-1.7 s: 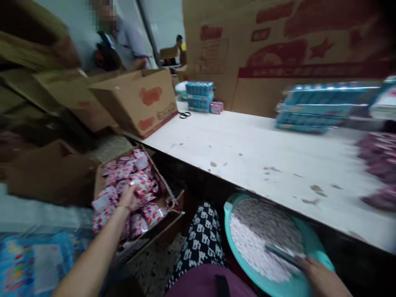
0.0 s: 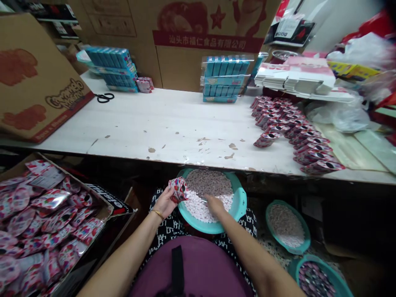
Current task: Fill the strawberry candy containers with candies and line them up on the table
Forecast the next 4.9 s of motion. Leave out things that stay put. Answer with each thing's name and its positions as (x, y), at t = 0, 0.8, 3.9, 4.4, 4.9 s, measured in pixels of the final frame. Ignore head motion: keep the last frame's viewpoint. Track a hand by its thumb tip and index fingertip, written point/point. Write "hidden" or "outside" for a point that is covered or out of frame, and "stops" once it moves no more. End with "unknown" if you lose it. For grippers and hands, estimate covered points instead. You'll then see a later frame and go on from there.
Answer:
narrow metal scoop: (205, 199) (206, 190) (204, 199) (212, 198) (223, 192)
pink strawberry candy container: (178, 190) (190, 190) (271, 147) stops
pink strawberry candy container: hidden hidden hidden (194, 195) (181, 191)
left hand: (176, 187)/(177, 182) (186, 187)/(188, 184) unknown
right hand: (211, 202)/(206, 198) (218, 192)/(214, 190) (210, 205)/(208, 202) (220, 201)/(217, 198) (230, 193)/(226, 191)

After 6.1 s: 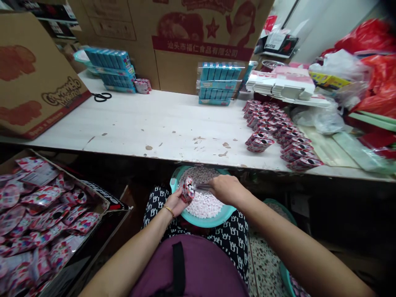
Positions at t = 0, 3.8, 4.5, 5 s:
narrow metal scoop: (205, 187) (198, 196) (209, 195) (212, 190)
pink strawberry candy container: (187, 189) (277, 148) stops
pink strawberry candy container: hidden (65, 204) (189, 188) (195, 191)
left hand: (183, 187)/(186, 185) (66, 209)/(57, 201) (188, 194)/(191, 184) (191, 196)/(195, 187)
right hand: (210, 189)/(212, 188) (196, 199)/(195, 196) (216, 200)/(211, 199) (226, 192)/(221, 195)

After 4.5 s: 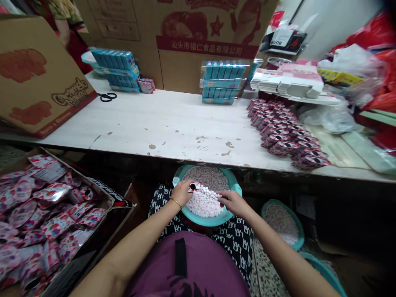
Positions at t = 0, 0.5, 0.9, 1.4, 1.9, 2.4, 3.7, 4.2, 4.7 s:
narrow metal scoop: (212, 194) (215, 190) (201, 196) (206, 187) (207, 186) (210, 180) (210, 197) (196, 199) (204, 189)
pink strawberry candy container: (191, 187) (198, 190) (181, 184) (186, 185) (191, 188) (203, 187) (281, 154) stops
pink strawberry candy container: hidden hidden hidden hidden hidden hidden hidden (64, 251) (116, 207)
left hand: (190, 192)/(194, 183) (194, 194)/(198, 186) (184, 188)/(182, 181) (186, 189)/(187, 181) (192, 193)/(193, 184) (205, 193)/(203, 183) unknown
right hand: (219, 199)/(213, 198) (229, 191)/(223, 194) (206, 198)/(201, 196) (216, 191)/(211, 190) (222, 187)/(216, 188) (216, 189)/(215, 181) (218, 206)/(214, 201) (197, 201)/(195, 194) (210, 197)/(206, 191)

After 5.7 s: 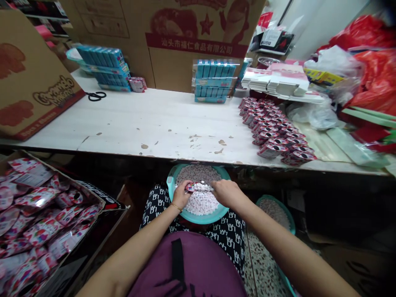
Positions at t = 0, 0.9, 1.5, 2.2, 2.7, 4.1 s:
narrow metal scoop: (204, 188) (194, 193) (199, 188) (206, 185) hidden (212, 192)
pink strawberry candy container: (189, 188) (166, 184) (186, 188) (185, 183) (179, 183) (229, 172)
left hand: (192, 192)/(193, 184) (170, 187)/(164, 180) (187, 193)/(190, 184) (189, 189)/(185, 180) (182, 189)/(177, 181) (206, 189)/(201, 173)
right hand: (214, 190)/(212, 188) (194, 195)/(191, 190) (211, 191)/(210, 191) (218, 188)/(215, 187) unknown

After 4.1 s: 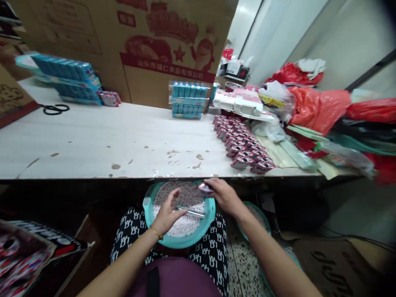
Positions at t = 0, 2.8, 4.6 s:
narrow metal scoop: (191, 212) (185, 213) (175, 207)
pink strawberry candy container: (206, 189) hidden (245, 167)
pink strawberry candy container: hidden outside (137, 220)
left hand: (184, 210)/(179, 192) outside (137, 229)/(134, 214)
right hand: (212, 191)/(204, 181) (193, 217)/(191, 216) (183, 213)/(177, 213)

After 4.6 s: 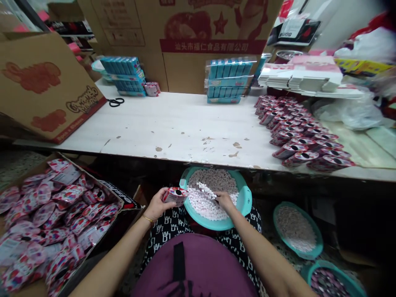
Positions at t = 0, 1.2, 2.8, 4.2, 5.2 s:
narrow metal scoop: (208, 191) (211, 197) (193, 183) (202, 193) (214, 188)
pink strawberry candy container: (176, 196) (187, 187) (197, 190) (237, 142) (237, 142)
pink strawberry candy container: hidden hidden hidden (176, 201) (203, 189)
left hand: (177, 203)/(174, 190) (188, 192)/(185, 183) (195, 197)/(193, 180) (176, 201)/(173, 188) (199, 186)/(202, 184)
right hand: (216, 199)/(210, 197) (218, 199)/(213, 198) (207, 191)/(199, 176) (208, 200)/(204, 197) (223, 190)/(221, 190)

